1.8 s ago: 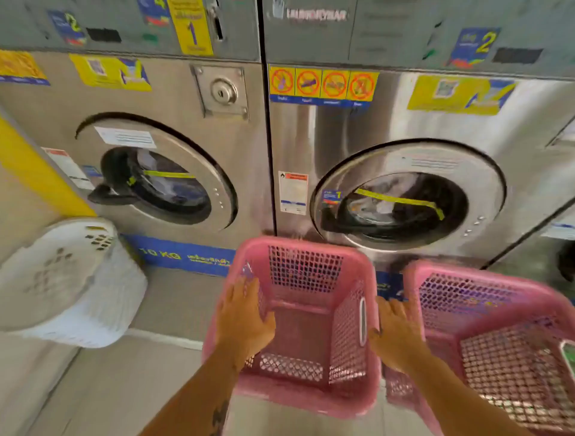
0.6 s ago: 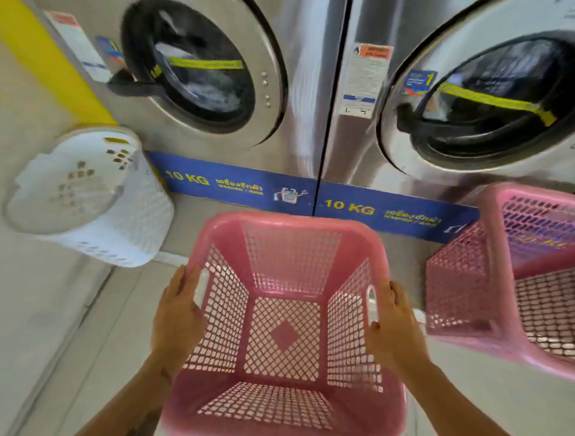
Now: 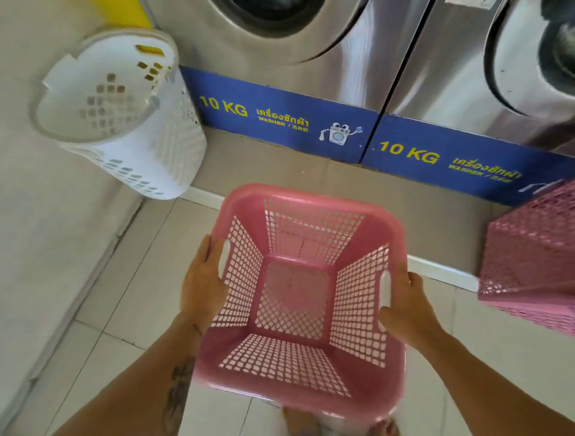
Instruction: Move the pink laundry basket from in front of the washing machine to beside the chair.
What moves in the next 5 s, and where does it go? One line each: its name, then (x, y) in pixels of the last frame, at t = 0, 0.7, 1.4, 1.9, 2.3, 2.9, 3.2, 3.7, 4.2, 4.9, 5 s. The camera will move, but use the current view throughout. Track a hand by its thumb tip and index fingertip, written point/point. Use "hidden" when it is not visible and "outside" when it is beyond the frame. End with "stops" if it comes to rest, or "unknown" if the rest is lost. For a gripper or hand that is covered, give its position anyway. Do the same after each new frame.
pink laundry basket: (303, 301) (256, 284) stops
pink laundry basket: (532, 261) (532, 261) (532, 261) outside (557, 298) (484, 340) (465, 337) (452, 281) stops
left hand: (227, 267)/(217, 234) (313, 261)/(323, 238) outside outside outside (463, 345)/(477, 291) (448, 344)/(456, 292) outside outside outside outside
right hand: (382, 310)/(387, 259) (449, 302)/(457, 258) outside outside outside outside outside outside unknown

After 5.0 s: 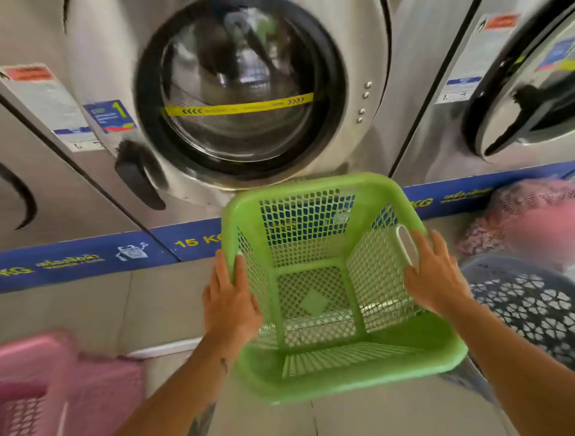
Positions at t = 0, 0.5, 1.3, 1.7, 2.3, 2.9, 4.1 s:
green laundry basket: (332, 286) (295, 332) (248, 420) (260, 397) (251, 354) stops
left hand: (252, 300)/(239, 257) (178, 365)/(181, 306) outside/(84, 422) outside/(117, 418) outside unknown
right hand: (409, 271)/(411, 229) (383, 332)/(366, 281) outside/(296, 388) outside/(297, 389) outside unknown

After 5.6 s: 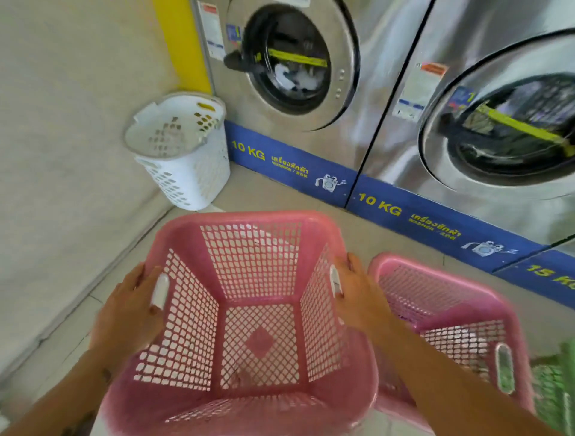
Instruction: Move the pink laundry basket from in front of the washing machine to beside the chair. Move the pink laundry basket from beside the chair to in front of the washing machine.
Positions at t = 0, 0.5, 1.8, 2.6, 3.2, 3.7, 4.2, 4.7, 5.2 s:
pink laundry basket: (247, 328) outside hidden hidden hidden hidden hidden hidden hidden
left hand: (152, 313)/(159, 271) outside unknown
right hand: (345, 296)/(334, 257) outside/(224, 395) unknown

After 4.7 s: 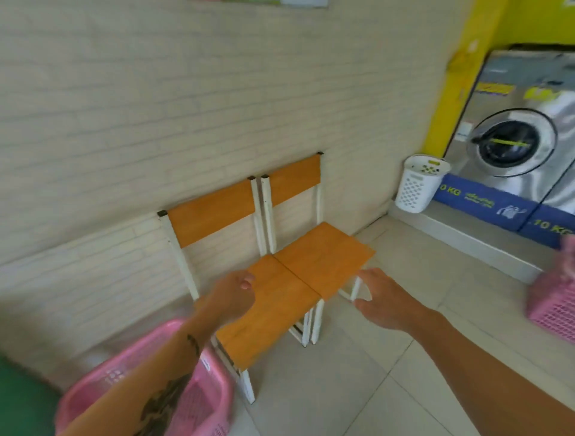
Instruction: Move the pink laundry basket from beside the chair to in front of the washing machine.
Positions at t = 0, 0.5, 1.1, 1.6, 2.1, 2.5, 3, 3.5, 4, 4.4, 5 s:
pink laundry basket: (555, 297) (555, 297) (555, 297) (555, 297) (555, 297) (555, 297) outside outside outside (547, 264) (438, 312)
left hand: (252, 281)/(265, 275) (520, 251)/(531, 250) outside outside outside outside outside outside outside outside (546, 323)/(529, 289)
right hand: (365, 297)/(364, 271) outside outside outside outside outside outside outside outside outside (557, 239)/(533, 220)

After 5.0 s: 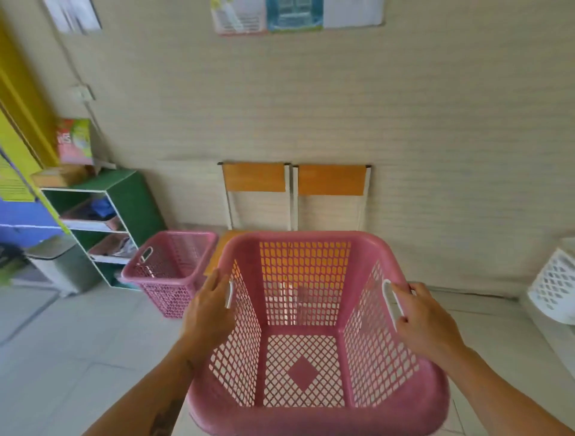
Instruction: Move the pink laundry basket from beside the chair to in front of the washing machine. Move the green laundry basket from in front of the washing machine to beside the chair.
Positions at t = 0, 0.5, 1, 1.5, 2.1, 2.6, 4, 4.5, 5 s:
pink laundry basket: (314, 337) (203, 269) (149, 225) (154, 211) (171, 248) (177, 269) hidden hidden hidden
left hand: (227, 304)/(230, 269) (118, 250)/(118, 226) (71, 199)/(72, 180) (92, 185)/(97, 168) (123, 224)/(132, 212) (134, 247)/(145, 239) (299, 226)/(307, 231) (537, 311)/(556, 326) unknown
right hand: (392, 314)/(381, 277) (254, 230)/(247, 211) (183, 195)/(183, 179) (183, 194)/(186, 179) (193, 228)/(197, 219) (191, 247)/(201, 241) (317, 266)/(346, 259) outside unknown

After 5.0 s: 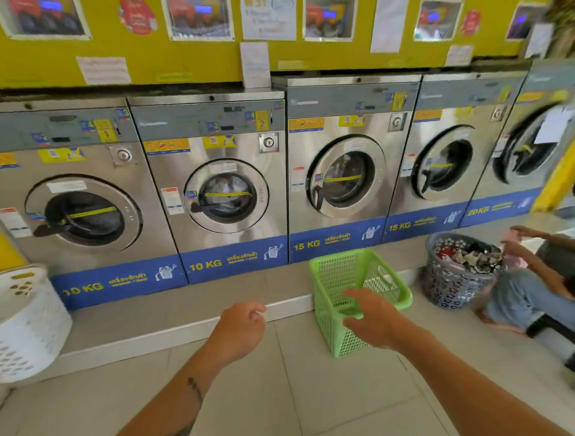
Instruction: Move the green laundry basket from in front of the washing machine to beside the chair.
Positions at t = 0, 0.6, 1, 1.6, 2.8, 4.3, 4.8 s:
green laundry basket: (357, 298) (357, 298) (357, 298) (356, 304) (330, 273) hidden hidden
left hand: (263, 311)/(274, 307) (323, 245)/(320, 240) (335, 243)/(327, 239) (331, 283)/(320, 268) (293, 255)/(282, 237) unknown
right hand: (347, 316)/(349, 287) (391, 244)/(390, 232) (396, 245)/(391, 236) (386, 271)/(380, 260) (378, 223)/(364, 210) unknown

